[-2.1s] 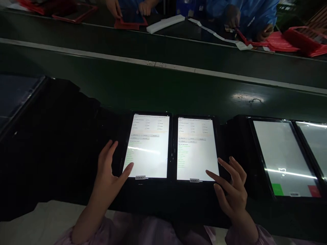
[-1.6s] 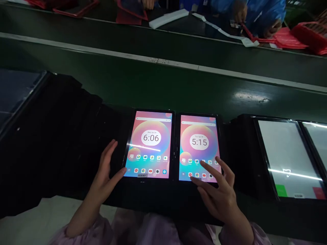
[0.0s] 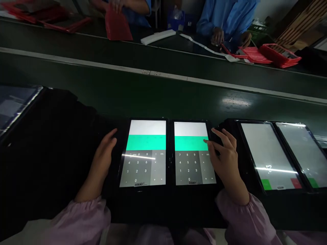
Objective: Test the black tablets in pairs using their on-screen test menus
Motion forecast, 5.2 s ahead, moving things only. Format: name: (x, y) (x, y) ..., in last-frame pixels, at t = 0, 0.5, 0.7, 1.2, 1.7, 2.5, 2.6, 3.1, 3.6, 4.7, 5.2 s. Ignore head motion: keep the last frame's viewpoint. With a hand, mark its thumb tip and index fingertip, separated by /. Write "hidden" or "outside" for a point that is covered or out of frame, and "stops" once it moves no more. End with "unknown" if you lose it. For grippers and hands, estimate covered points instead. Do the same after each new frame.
left hand: (114, 134)/(114, 129) (107, 133)/(111, 131) (104, 132)/(110, 131) (101, 133)/(110, 134) (102, 134)/(110, 134) (109, 131)/(118, 128) (113, 133)/(122, 130) (120, 141)/(125, 135) (127, 145)/(127, 135) (127, 146)/(126, 134) (123, 139)/(124, 132)
right hand: (208, 141)/(200, 140) (205, 145)/(196, 142) (208, 144)/(200, 143) (190, 156)/(183, 157) (207, 144)/(200, 144) (202, 144)/(195, 142) (193, 147)/(184, 143) (161, 145)/(156, 142) (158, 148)/(151, 145) (159, 146)/(154, 142) (191, 138)/(186, 133)

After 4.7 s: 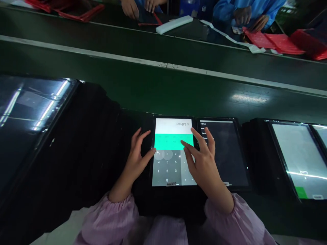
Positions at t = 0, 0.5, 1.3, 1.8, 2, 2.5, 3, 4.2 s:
left hand: (153, 145)/(150, 133) (149, 138)/(149, 130) (151, 128)/(148, 121) (150, 129)/(150, 119) (149, 130)/(150, 119) (151, 125)/(151, 118) (153, 125)/(151, 118) (90, 213)/(110, 187)
right hand: (187, 147)/(179, 142) (221, 140)/(212, 134) (246, 143)/(243, 136) (223, 153)/(214, 153) (235, 149)/(223, 146) (218, 141)/(211, 133) (234, 140)/(222, 136) (245, 138)/(237, 133)

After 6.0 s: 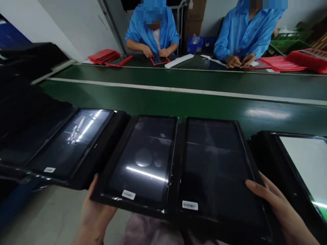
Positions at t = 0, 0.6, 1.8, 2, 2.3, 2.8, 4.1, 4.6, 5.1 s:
black tray holding two tablets: (176, 167) (187, 161) (185, 151) stops
left hand: (109, 170)/(120, 168) (177, 139)/(171, 127) (133, 153)/(135, 151) (137, 154)/(134, 146) (145, 173)/(134, 149) (139, 144)/(133, 137) (139, 146)/(134, 138) (143, 142)/(133, 133) (149, 141)/(138, 130)
right hand: (239, 175)/(228, 161) (224, 143)/(225, 136) (243, 152)/(228, 144) (244, 155)/(235, 147) (231, 187)/(218, 181) (231, 191)/(216, 189) (226, 182)/(215, 177) (233, 184)/(221, 178) (233, 183)/(220, 177)

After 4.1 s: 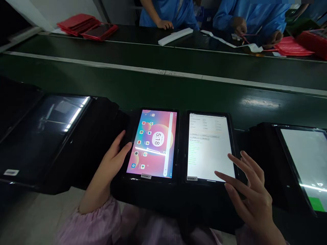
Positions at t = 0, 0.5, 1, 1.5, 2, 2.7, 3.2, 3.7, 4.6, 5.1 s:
left hand: (130, 139)/(124, 129) (134, 135)/(123, 124) (142, 132)/(128, 120) (139, 131)/(127, 115) (137, 162)/(150, 162) (136, 164)/(150, 164) (137, 159)/(150, 155) (139, 153)/(149, 142) (125, 132)/(128, 124) (123, 130)/(130, 125)
right hand: (226, 178)/(214, 173) (232, 180)/(220, 175) (232, 180)/(219, 174) (231, 179)/(218, 173) (236, 179)/(224, 174) (233, 181)/(221, 175) (228, 179)/(216, 174) (223, 178)/(213, 174) (222, 175)/(210, 170) (200, 173)/(190, 175)

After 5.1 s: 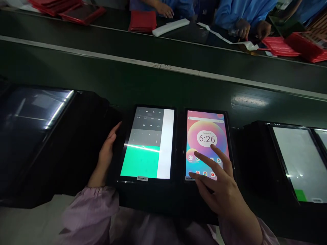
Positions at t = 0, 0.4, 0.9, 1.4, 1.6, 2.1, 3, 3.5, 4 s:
right hand: (199, 174)/(189, 175) (210, 171)/(199, 168) (156, 190)/(147, 183) (138, 176)/(131, 173) (135, 176)/(130, 172) (162, 140)/(160, 139) (161, 121)/(158, 122) (154, 127)/(151, 128) (134, 178)/(128, 174)

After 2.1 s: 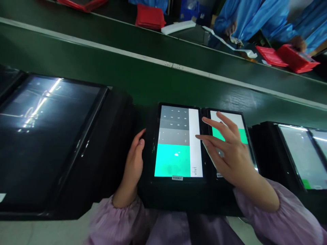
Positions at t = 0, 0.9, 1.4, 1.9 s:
right hand: (203, 140)/(194, 139) (191, 121)/(183, 122) (189, 127)/(181, 128) (173, 179)/(165, 175)

